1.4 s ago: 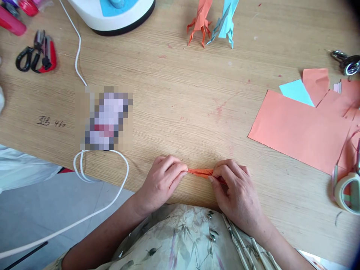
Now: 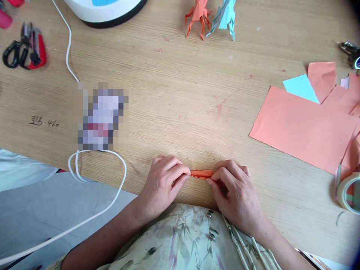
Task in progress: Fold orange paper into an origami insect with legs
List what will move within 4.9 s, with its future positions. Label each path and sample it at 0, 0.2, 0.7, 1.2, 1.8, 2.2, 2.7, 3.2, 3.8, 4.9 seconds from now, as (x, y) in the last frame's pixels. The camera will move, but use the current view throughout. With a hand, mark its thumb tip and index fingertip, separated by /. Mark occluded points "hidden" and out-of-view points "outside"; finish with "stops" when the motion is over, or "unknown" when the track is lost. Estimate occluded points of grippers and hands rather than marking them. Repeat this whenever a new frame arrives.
left hand: (187, 172)/(188, 178) (186, 173)/(188, 179) (188, 175)/(191, 180) (187, 179)/(193, 181) (189, 174)/(190, 178) (187, 174)/(190, 178) (188, 173)/(189, 177) (185, 173)/(186, 177) (182, 176)/(189, 171) (177, 190)/(186, 175)

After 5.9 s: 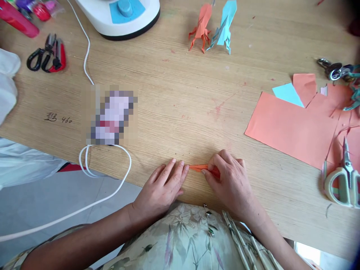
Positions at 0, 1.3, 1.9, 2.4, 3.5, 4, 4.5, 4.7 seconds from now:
narrow folded orange paper: (197, 168) (203, 167) (206, 168) (206, 169) (209, 169) (213, 169) stops
left hand: (182, 186)/(188, 169) (202, 207)/(201, 170) (202, 206)/(202, 171) (202, 205)/(201, 170) (207, 209)/(206, 170) (210, 210)/(208, 172) (212, 210)/(210, 172) (214, 209)/(210, 172)
right hand: (209, 168)/(211, 174) (209, 169)/(211, 173) (216, 172)/(216, 178) (217, 169)/(218, 176) (217, 172)/(211, 173) (234, 176)/(227, 171) (231, 193)/(215, 182) (231, 192)/(214, 181)

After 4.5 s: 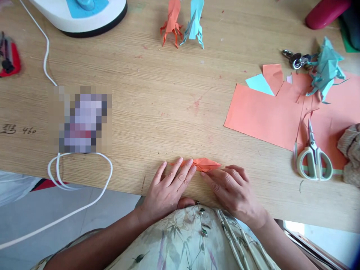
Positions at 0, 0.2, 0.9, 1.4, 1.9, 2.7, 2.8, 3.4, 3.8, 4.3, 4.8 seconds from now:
left hand: (199, 204)/(195, 168) (201, 203)/(195, 167) (200, 201)/(196, 167) (200, 201)/(196, 168) (200, 201)/(196, 167) (204, 209)/(197, 166) (204, 210)/(197, 166) (204, 207)/(198, 165) (205, 206)/(198, 166) (195, 203)/(198, 166) (196, 203)/(198, 165)
right hand: (216, 184)/(199, 177) (215, 184)/(199, 175) (213, 183)/(202, 175) (218, 183)/(205, 175) (217, 184)/(205, 174) (208, 175)/(195, 161) (210, 175)/(199, 161) (216, 181)/(201, 173) (224, 185)/(210, 177) (222, 181)/(208, 177) (221, 181)/(204, 175)

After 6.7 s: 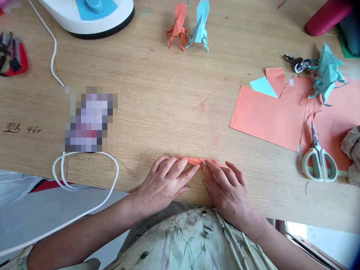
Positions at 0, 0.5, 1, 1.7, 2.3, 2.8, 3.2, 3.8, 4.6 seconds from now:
narrow folded orange paper: (196, 161) (198, 162) (198, 163) (198, 163) (198, 163) (201, 163) (207, 161) (208, 168) (205, 177)
left hand: (189, 184)/(198, 166) (190, 185)/(196, 165) (182, 185)/(193, 164) (174, 181)/(187, 162) (171, 174)/(182, 158) (194, 193)/(198, 163) (204, 203)/(204, 163) (196, 197)/(205, 165) (205, 218)/(202, 178)
right hand: (209, 179)/(200, 166) (212, 180)/(202, 166) (213, 181)/(202, 166) (213, 180)/(203, 166) (213, 180)/(202, 166) (213, 180)/(202, 165) (211, 179)/(200, 165) (225, 184)/(216, 170) (208, 204)/(211, 179)

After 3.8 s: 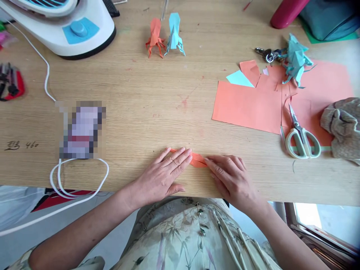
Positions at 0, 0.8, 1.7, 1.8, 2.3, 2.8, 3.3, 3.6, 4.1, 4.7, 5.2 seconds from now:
narrow folded orange paper: (196, 160) (195, 170) (197, 186) (197, 187) (196, 186) (196, 186) (197, 185) (198, 180) stops
left hand: (188, 189)/(193, 158) (198, 208)/(192, 171) (187, 197)/(195, 187) (189, 195)/(195, 187) (185, 198)/(194, 192) (187, 197)/(192, 195) (195, 192)/(196, 191) (196, 186)/(199, 185) stops
right hand: (214, 174)/(203, 161) (200, 195)/(199, 170) (206, 195)/(202, 192) (206, 196)/(202, 195) (205, 195)/(203, 197) (204, 194)/(201, 195) (206, 193)/(204, 194) (207, 189)/(205, 189) (209, 187)/(208, 188) (212, 188)/(212, 190) (223, 193)/(223, 197)

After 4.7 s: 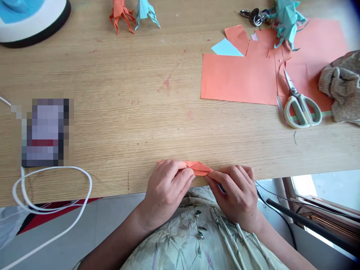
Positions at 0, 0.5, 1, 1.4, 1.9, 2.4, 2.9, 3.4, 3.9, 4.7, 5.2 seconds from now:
right hand: (210, 175)/(209, 177) (222, 178)/(223, 182) (211, 174)/(213, 177) (210, 171)/(213, 177) (209, 172)/(209, 175) (206, 171)/(210, 178) (208, 171)/(212, 179) (213, 172)/(214, 178) (215, 174)/(214, 176) (216, 180)/(204, 175) (215, 181)/(208, 175)

